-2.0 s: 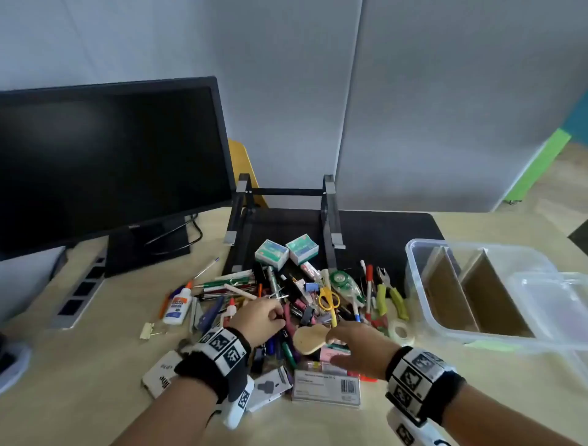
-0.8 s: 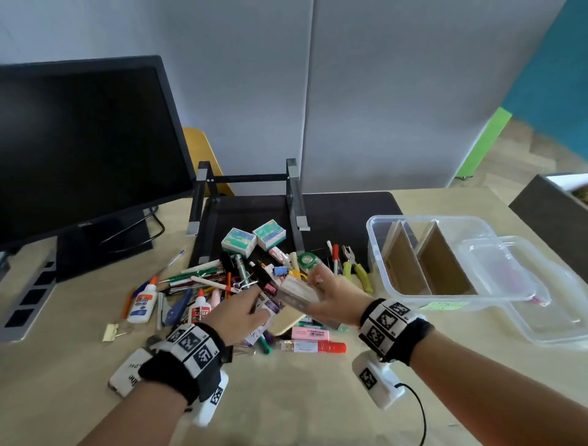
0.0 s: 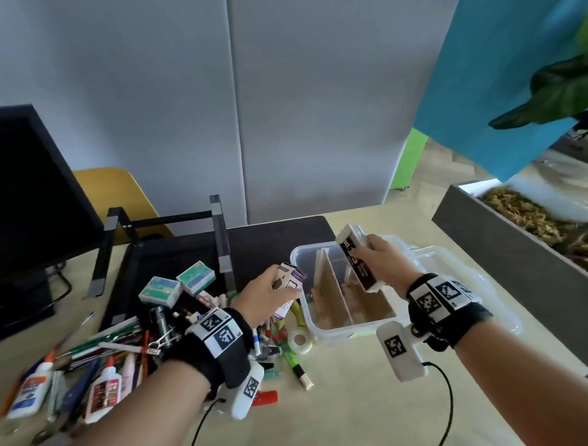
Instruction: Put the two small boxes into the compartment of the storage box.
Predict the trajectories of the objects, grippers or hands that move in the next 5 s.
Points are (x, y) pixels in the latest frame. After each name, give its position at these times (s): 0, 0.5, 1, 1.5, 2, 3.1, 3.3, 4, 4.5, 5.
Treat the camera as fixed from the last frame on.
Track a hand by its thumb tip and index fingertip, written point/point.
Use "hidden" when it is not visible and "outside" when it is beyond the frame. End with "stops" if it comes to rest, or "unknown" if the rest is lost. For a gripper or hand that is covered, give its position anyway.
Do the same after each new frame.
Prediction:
flat white box with black side: (358, 257) (394, 293) hidden hidden hidden hidden hidden hidden hidden hidden
small purple and white box: (288, 283) (308, 293) (304, 298) (300, 289) (328, 248) (353, 284) stops
left hand: (299, 289)/(294, 284) (328, 295)/(315, 287) (317, 295)/(314, 285) (315, 283)/(307, 285) (341, 242)/(331, 231) (345, 263)/(346, 265) (345, 265)/(345, 266) (342, 276)/(342, 276) (340, 286)/(337, 281) (347, 280)/(342, 274)
right hand: (351, 248)/(355, 253) (390, 281)/(390, 280) (384, 302)/(382, 296) (385, 302)/(378, 301) (404, 271)/(397, 260) (406, 279)/(399, 275) (404, 277)/(399, 273) (402, 278)/(399, 277) (402, 278)/(398, 276) (401, 278)/(397, 269)

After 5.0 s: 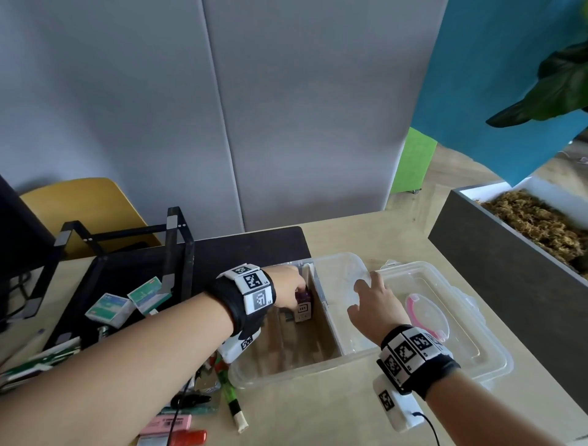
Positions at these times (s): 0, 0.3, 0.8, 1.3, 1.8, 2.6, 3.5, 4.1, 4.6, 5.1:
small green and white box: (110, 310) (110, 310) (110, 310) (110, 310) (111, 305) (97, 308) (137, 295) (214, 296) (238, 304) (239, 303)
small green and white box: (149, 295) (149, 295) (149, 295) (149, 295) (143, 294) (134, 285) (209, 263) (296, 300) (301, 336) (303, 347)
left hand: (295, 305)/(295, 296) (276, 298)/(275, 295) (171, 326)/(172, 336) (88, 341)/(87, 339) (123, 313)/(100, 304) (110, 319)/(79, 311) (140, 290)/(132, 298) (228, 307)/(208, 286) (252, 324)/(241, 287) (250, 323)/(238, 287)
right hand: (359, 304)/(357, 293) (356, 301)/(356, 283) (254, 295)/(254, 294) (137, 321)/(142, 311) (133, 317)/(146, 293) (117, 294)/(145, 271) (190, 284)/(224, 250) (300, 291)/(301, 283) (299, 332)/(295, 309) (300, 337)/(299, 320)

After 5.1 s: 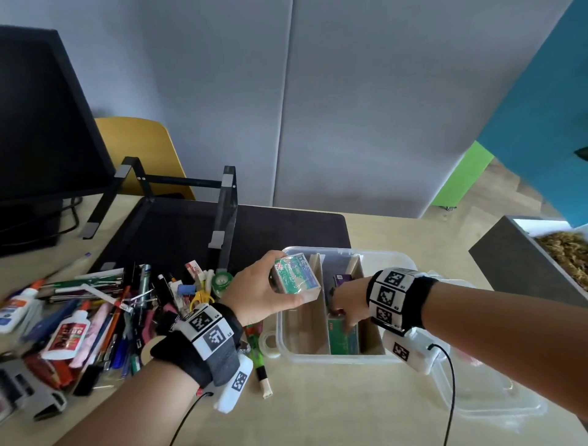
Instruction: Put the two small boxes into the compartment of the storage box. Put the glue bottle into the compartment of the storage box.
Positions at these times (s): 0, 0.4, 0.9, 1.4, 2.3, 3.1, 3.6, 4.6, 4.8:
small green and white box: (297, 277) (296, 276) (307, 279) (353, 300) (357, 332) (349, 334) stops
left hand: (307, 298)/(294, 260) (305, 296)/(291, 259) (317, 303)/(304, 265) (369, 331)/(342, 294) (344, 336)/(342, 305) (334, 322)/(321, 320) (297, 314)/(302, 316) (122, 368)/(127, 362) (116, 354)/(117, 350)
right hand: (341, 325)/(339, 308) (347, 314)/(329, 313) (356, 296)/(336, 300) (402, 309)/(393, 301) (399, 314)/(393, 311) (400, 311)/(393, 310) (382, 301)/(377, 302) (220, 316)/(221, 304) (221, 308)/(228, 288)

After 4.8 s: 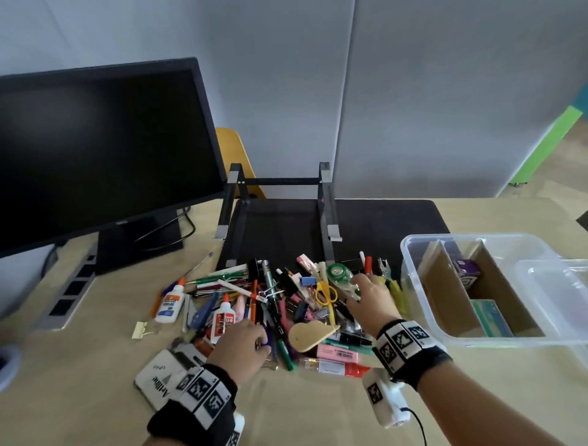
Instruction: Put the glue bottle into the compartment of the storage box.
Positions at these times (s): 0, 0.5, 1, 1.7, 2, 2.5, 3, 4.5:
glue bottle with red label: (222, 322) (227, 308) (244, 291) (361, 261) (413, 250) (470, 237) (484, 270) (474, 288)
green correction tape dispenser: (341, 276) (340, 275) (340, 268) (438, 254) (490, 261) (498, 278) (509, 290) (500, 264)
left hand: (271, 339)/(268, 336) (233, 312)/(222, 299) (245, 295)/(241, 288) (373, 237)/(371, 239) (435, 230)/(433, 225) (500, 217)/(492, 215) (491, 256)/(484, 256) (431, 247)/(429, 244)
right hand: (352, 297)/(351, 278) (355, 286)/(355, 285) (358, 274)/(355, 281) (464, 248)/(455, 251) (515, 251)/(507, 259) (507, 260)/(510, 271) (514, 273)/(527, 283) (510, 246)/(502, 248)

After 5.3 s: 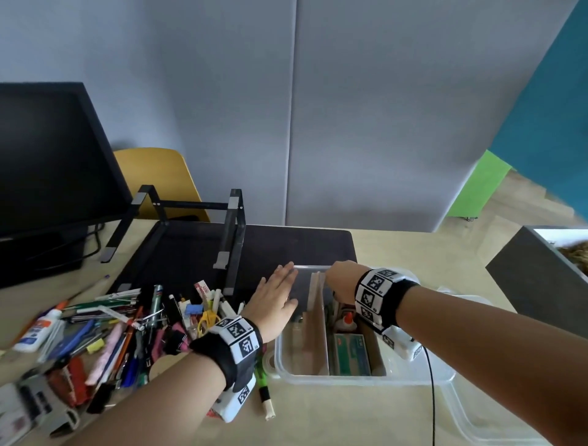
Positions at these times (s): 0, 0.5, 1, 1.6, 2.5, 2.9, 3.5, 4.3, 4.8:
glue bottle with blue label and orange cap: (39, 331) (39, 331) (39, 331) (39, 331) (51, 307) (66, 298) (174, 287) (267, 283) (266, 284)
tan teardrop-shaped correction tape: (164, 366) (164, 366) (164, 366) (164, 366) (161, 365) (168, 331) (251, 290) (331, 289) hidden
left hand: (294, 295)/(296, 266) (284, 290)/(284, 272) (186, 334)/(188, 342) (87, 339)/(87, 341) (54, 308)/(47, 312) (80, 302)/(74, 300) (191, 266)/(183, 276) (276, 266)/(274, 260) (275, 266)/(276, 262)
right hand: (340, 291)/(340, 290) (337, 275)/(333, 277) (253, 293)/(254, 302) (191, 353)/(189, 342) (172, 373)/(174, 348) (176, 342)/(186, 326) (257, 292)/(264, 278) (337, 289)/(336, 277) (330, 292)/(332, 292)

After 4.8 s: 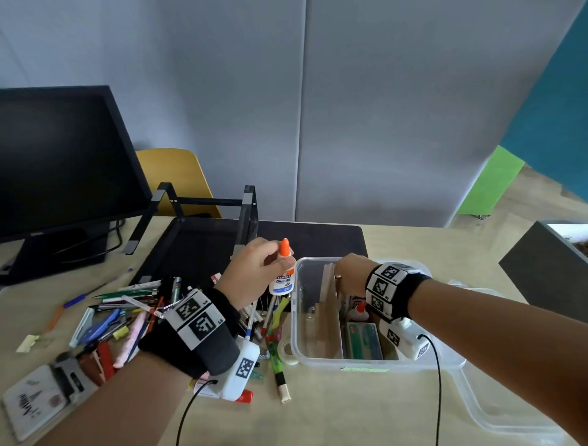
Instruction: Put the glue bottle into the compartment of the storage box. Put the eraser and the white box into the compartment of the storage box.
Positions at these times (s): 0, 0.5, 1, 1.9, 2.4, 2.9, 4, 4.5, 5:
glue bottle with blue label and orange cap: (283, 271) (320, 270) (351, 285) (345, 310) stops
white Artline stamp pad case: (35, 401) (35, 401) (35, 401) (35, 401) (35, 401) (35, 401) (35, 401) (31, 410) (22, 396)
left hand: (291, 254)/(291, 251) (327, 256)/(323, 254) (359, 276)/(356, 274) (347, 296)/(343, 297) (339, 285)/(334, 288) (262, 292)/(263, 295) (148, 372)/(142, 355) (69, 403)/(40, 366) (49, 396)/(30, 369)
right hand: (342, 283)/(344, 283) (360, 287)/(354, 285) (372, 308)/(367, 314) (376, 298)/(362, 303) (375, 285)/(361, 282) (324, 297)/(315, 300) (207, 392)/(208, 363) (212, 386)/(212, 350) (211, 391)/(213, 348)

